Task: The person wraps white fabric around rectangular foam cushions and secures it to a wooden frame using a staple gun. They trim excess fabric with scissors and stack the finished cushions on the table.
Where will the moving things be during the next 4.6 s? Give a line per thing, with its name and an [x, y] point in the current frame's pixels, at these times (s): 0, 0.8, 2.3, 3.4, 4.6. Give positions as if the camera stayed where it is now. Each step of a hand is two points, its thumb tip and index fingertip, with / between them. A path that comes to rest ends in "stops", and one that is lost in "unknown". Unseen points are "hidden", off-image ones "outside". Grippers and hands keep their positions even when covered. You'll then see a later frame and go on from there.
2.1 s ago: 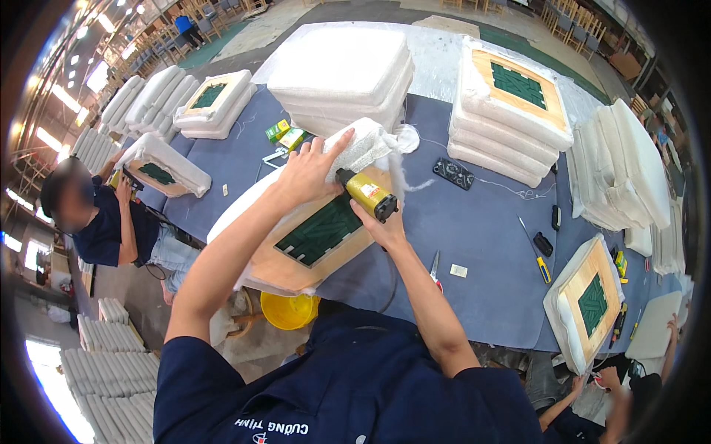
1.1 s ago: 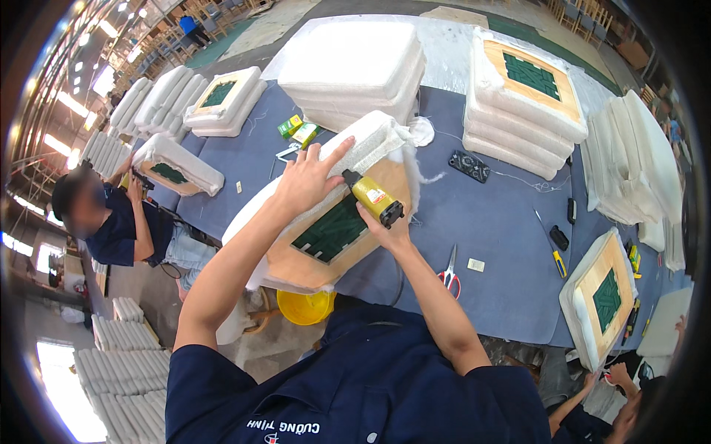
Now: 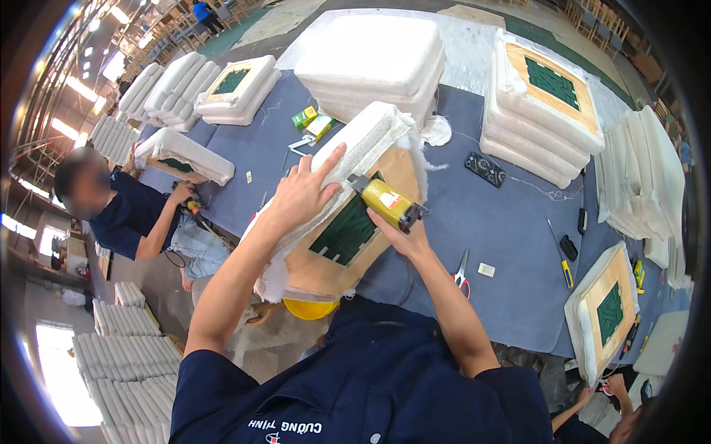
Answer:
white cushion with wooden frame: [339, 205] [339, 200] [334, 208] [329, 211] [388, 222]
yellow pneumatic staple gun: [387, 203] [366, 225] [361, 209] [364, 245] [524, 289]
left hand: [336, 188]/[343, 148] [312, 185]/[320, 156] [299, 207]/[295, 175] [279, 211]/[278, 189] [392, 267]/[391, 214]
right hand: [367, 215]/[371, 204] [353, 240]/[366, 216] [350, 221]/[359, 207] [362, 255]/[368, 238] [515, 298]/[530, 304]

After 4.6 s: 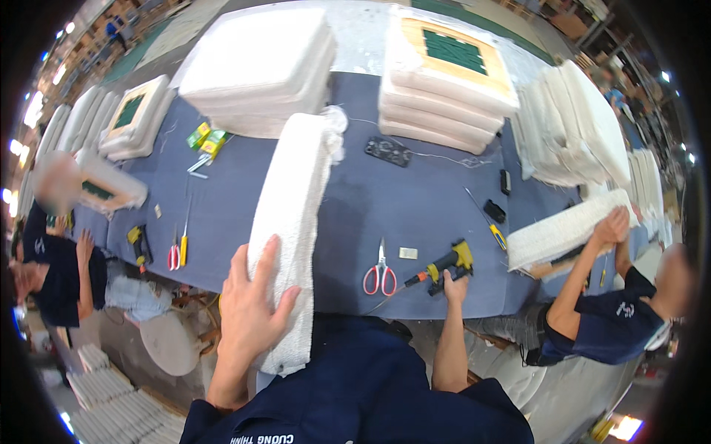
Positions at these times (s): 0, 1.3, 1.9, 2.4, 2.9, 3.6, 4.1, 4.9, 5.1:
white cushion with wooden frame: [289, 233] [261, 223] [261, 223] [261, 223] [261, 223] [261, 223] [261, 223] [240, 215] [240, 214]
yellow pneumatic staple gun: [450, 264] [396, 236] [396, 236] [414, 240] [441, 254] [450, 246] [289, 294] [242, 257] [240, 243]
strip of staples: hidden [179, 180] [202, 164] [237, 123] [417, 215] hidden hidden hidden hidden
left hand: [291, 292]/[274, 240] [196, 198]/[193, 185] [198, 170]/[196, 168] [228, 121]/[236, 104] [395, 221]/[398, 218] [391, 264]/[408, 166] [197, 216]/[207, 199] [201, 238]/[184, 201] [203, 240]/[185, 200]
right hand: [444, 271]/[462, 272] [405, 289]/[409, 291] [403, 275]/[405, 275] [404, 226]/[433, 236] [471, 269]/[435, 232] [481, 265]/[442, 222] [291, 307]/[286, 277] [252, 269]/[248, 254] [246, 256]/[240, 241]

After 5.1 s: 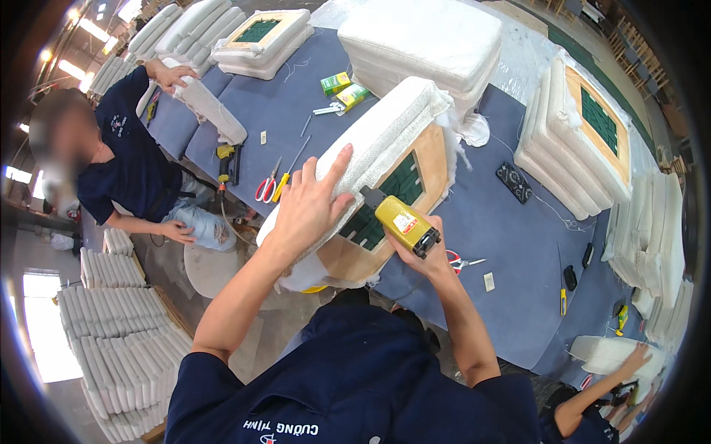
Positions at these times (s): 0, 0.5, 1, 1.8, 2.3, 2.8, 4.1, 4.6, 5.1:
yellow pneumatic staple gun: [401, 222] [384, 221] [373, 233] [372, 238] [374, 246] [361, 250] [354, 271] [369, 273] [352, 285]
left hand: [346, 198]/[347, 149] [341, 207]/[347, 148] [327, 197]/[327, 157] [323, 214]/[331, 162] [318, 217]/[320, 174] [318, 229]/[322, 172] [313, 251]/[318, 192] [308, 248]/[310, 208] [307, 268]/[315, 212]
right hand: [387, 233]/[389, 216] [377, 234]/[377, 220] [366, 246]/[370, 231] [362, 255]/[368, 235] [365, 257]/[370, 242] [352, 262]/[359, 249] [349, 286]/[353, 265] [358, 280]/[359, 263] [344, 298]/[349, 279]

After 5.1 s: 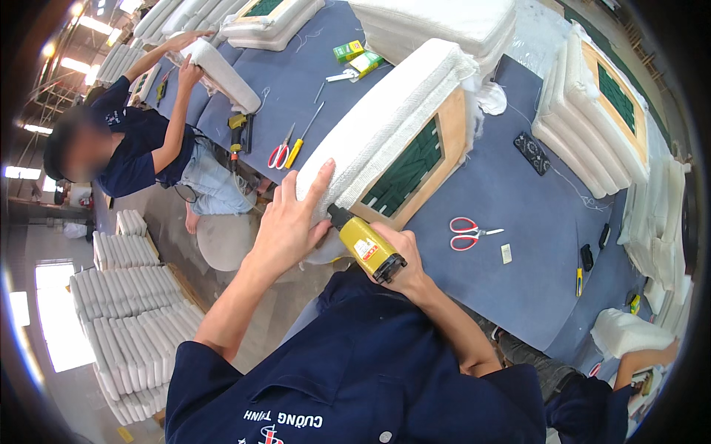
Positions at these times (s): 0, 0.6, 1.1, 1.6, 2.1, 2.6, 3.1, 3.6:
white cushion with wooden frame: [389, 147] [410, 158] [495, 230] [494, 231] [458, 198] [463, 212] [447, 224] [442, 215]
yellow pneumatic staple gun: [367, 245] [468, 245] [539, 286] stops
left hand: [319, 226]/[328, 165] [353, 246]/[338, 182] [440, 308]/[454, 239] [436, 308]/[448, 242] [406, 208]/[411, 210] [400, 190]/[383, 187] [401, 215]/[387, 221] [378, 204]/[369, 204]
right hand: [358, 258]/[363, 237] [461, 260]/[482, 240] [503, 271]/[504, 250] [620, 221]/[656, 191] [496, 285]/[503, 258] [524, 247]/[537, 223] [547, 245]/[565, 227] [429, 243]/[436, 221]

